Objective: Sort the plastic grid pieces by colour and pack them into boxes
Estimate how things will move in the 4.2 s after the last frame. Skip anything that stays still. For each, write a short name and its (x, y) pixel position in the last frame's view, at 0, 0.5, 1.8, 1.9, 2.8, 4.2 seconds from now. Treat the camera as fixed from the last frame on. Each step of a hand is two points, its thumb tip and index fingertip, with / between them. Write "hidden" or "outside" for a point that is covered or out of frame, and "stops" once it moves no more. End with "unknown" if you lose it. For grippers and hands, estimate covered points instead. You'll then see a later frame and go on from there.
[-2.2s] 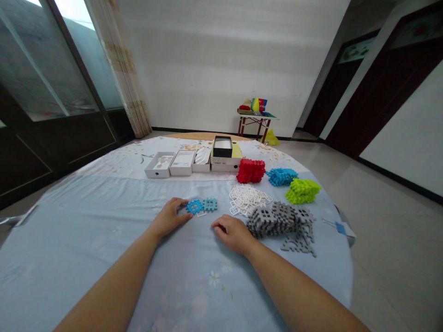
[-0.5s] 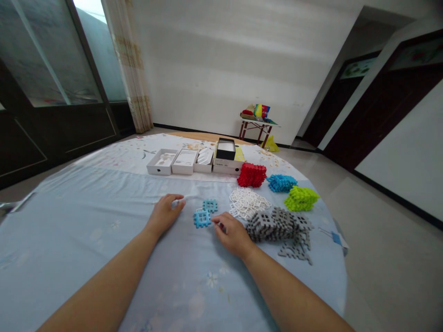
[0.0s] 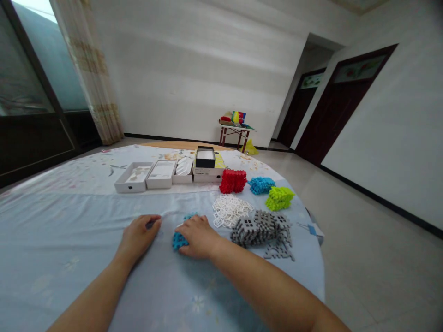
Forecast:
bright blue grid piece: (179, 241) (216, 199) hidden hidden hidden hidden
pale teal grid piece: (189, 218) (189, 218) (189, 218) (189, 218) (202, 209) hidden
small white window piece: hidden (218, 199) (259, 164) (244, 170) hidden hidden
right hand: (179, 252)/(176, 235) (214, 211)/(209, 188) (256, 168)/(250, 162) (241, 174)/(234, 168) (207, 218)/(199, 202) (266, 169)/(261, 161)

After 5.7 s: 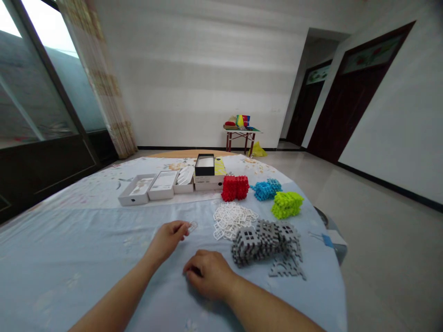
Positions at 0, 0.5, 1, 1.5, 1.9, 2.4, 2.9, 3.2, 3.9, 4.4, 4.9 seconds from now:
shallow black box: (205, 165) (205, 165) (205, 165) (205, 165) (205, 165) (205, 165) (205, 165) (205, 165) (205, 165) (205, 165) (184, 180)
flat white box insert: (205, 162) (205, 162) (205, 162) (205, 162) (205, 162) (205, 162) (205, 162) (205, 162) (205, 162) (206, 164) (184, 179)
left hand: (190, 224)/(190, 233) (217, 208)/(217, 203) (168, 236)/(171, 235) (166, 241)/(172, 240) (167, 240)/(172, 239) (170, 241)/(173, 240) (175, 239)/(176, 237) (181, 235)/(181, 232) (204, 184)/(204, 177) (206, 178)/(207, 167) (176, 201)/(177, 195)

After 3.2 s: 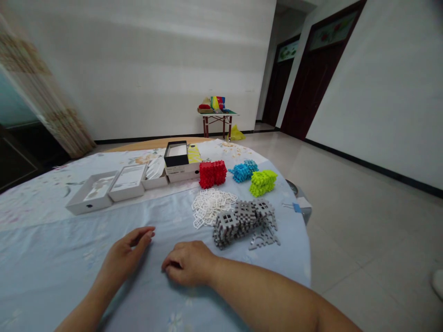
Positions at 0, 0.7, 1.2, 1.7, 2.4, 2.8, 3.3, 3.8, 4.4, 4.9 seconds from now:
shallow black box: (176, 153) (176, 153) (176, 155) (150, 174) (147, 243) (150, 240) (150, 238) (151, 247) (136, 250) (149, 250)
flat white box insert: (176, 150) (176, 150) (177, 153) (149, 173) (146, 241) (148, 239) (148, 240) (148, 249) (121, 256) (146, 252)
left hand: (154, 234)/(155, 231) (175, 175)/(175, 168) (178, 168)/(178, 157) (141, 200)/(142, 193) (86, 267)/(105, 255) (112, 249)/(110, 241) (100, 254)/(104, 234) (110, 249)/(107, 229) (164, 248)/(177, 235) (129, 266)/(125, 249)
right hand: (169, 271)/(162, 270) (168, 272)/(160, 271) (169, 273)/(160, 274) (168, 272)/(160, 272) (169, 271)/(161, 275) (167, 270)/(159, 271) (176, 247)/(175, 224) (176, 235)/(178, 223) (174, 237)/(176, 222) (178, 240)/(183, 221)

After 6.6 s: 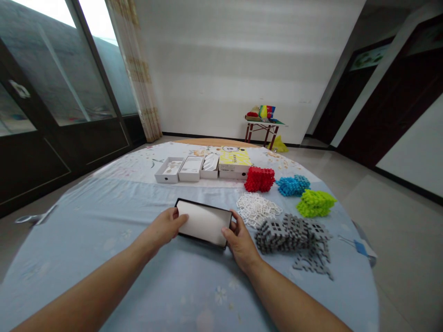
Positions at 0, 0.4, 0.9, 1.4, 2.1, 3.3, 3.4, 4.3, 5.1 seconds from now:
flat white box insert: (203, 223) (196, 223) (158, 188) (162, 195) (162, 199) stops
left hand: (188, 215)/(186, 219) (183, 214)/(173, 213) (132, 185)/(132, 192) (154, 195)/(141, 198) (181, 237)/(186, 203) (179, 227)/(181, 202) stops
right hand: (224, 228)/(230, 211) (223, 227)/(229, 212) (224, 224)/(227, 211) (226, 220)/(223, 212) (231, 217)/(232, 207) (240, 229)/(235, 224) (245, 237)/(244, 237) (259, 250)/(260, 253) (251, 220)/(246, 205)

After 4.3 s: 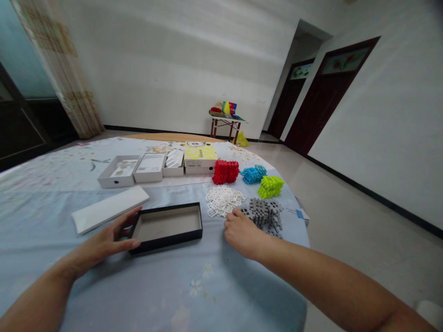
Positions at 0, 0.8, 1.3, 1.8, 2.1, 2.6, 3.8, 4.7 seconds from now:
bunch of white window pieces: hidden (213, 198) (212, 196) (199, 187) (176, 213) (161, 228) stops
bunch of white window pieces: hidden hidden hidden hidden hidden hidden (210, 202) (209, 186)
right hand: (228, 237)/(230, 240) (220, 211)/(215, 199) (219, 196)/(212, 194) (204, 192)/(195, 190) (182, 207)/(166, 197) (194, 206)/(186, 201) (219, 210)/(211, 202) (209, 185)/(201, 181)

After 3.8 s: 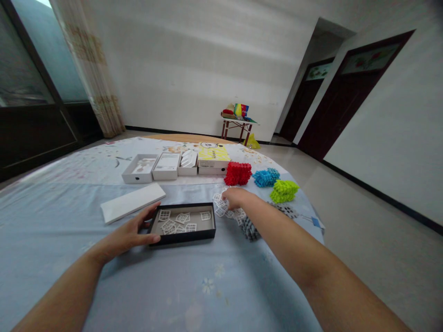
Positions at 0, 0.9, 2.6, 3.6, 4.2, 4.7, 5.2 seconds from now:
bunch of white window pieces: (222, 202) (222, 186) (184, 222) hidden hidden hidden hidden
bunch of white window pieces: hidden hidden (220, 203) (196, 215) (195, 221) hidden hidden
right hand: (232, 211)/(224, 202) (223, 185)/(215, 181) (223, 212)/(216, 204) (191, 208)/(189, 198) (239, 198)/(239, 189) (239, 205)/(236, 193) (236, 199)/(234, 199)

